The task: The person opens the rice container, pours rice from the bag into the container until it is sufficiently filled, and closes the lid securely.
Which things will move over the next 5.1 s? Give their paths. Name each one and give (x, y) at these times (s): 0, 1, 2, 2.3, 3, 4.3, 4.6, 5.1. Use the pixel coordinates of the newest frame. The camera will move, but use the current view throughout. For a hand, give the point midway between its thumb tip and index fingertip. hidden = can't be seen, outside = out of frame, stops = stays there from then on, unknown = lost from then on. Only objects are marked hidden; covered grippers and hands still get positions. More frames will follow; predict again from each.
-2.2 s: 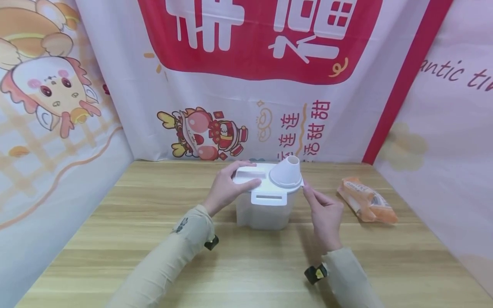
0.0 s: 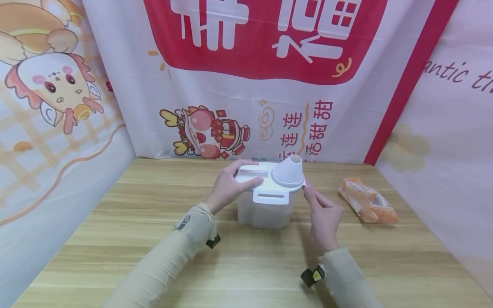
left hand: (256, 170) (255, 170) (254, 168) (254, 168) (253, 167) (252, 167) (246, 158) (233, 158)

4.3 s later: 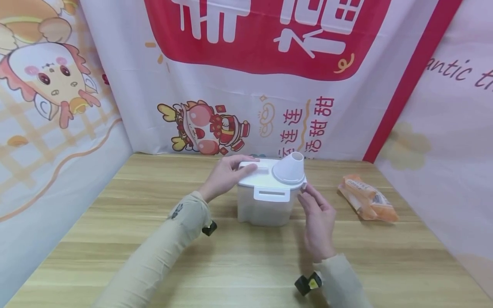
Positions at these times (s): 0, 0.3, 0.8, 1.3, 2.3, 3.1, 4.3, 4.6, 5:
left hand: (253, 164) (247, 154) (234, 154) (233, 156) (230, 163) (228, 175) (236, 188) (238, 189) (234, 188)
right hand: (302, 186) (309, 183) (304, 185) (300, 188) (295, 179) (287, 168) (276, 157) (274, 156) (280, 158)

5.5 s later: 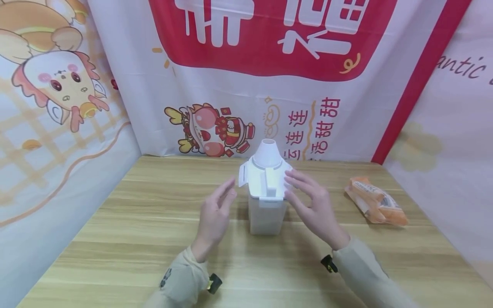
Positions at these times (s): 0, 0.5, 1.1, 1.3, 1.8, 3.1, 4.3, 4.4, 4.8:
left hand: (231, 182) (239, 182) (243, 178) stops
right hand: (281, 185) (272, 192) stops

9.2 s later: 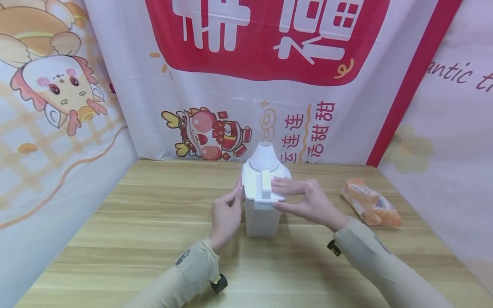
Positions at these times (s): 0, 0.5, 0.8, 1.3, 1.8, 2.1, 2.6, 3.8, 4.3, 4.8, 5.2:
left hand: (240, 182) (240, 182) (240, 183) (239, 181) (240, 183) (240, 182) (242, 183) (248, 186) (249, 190) stops

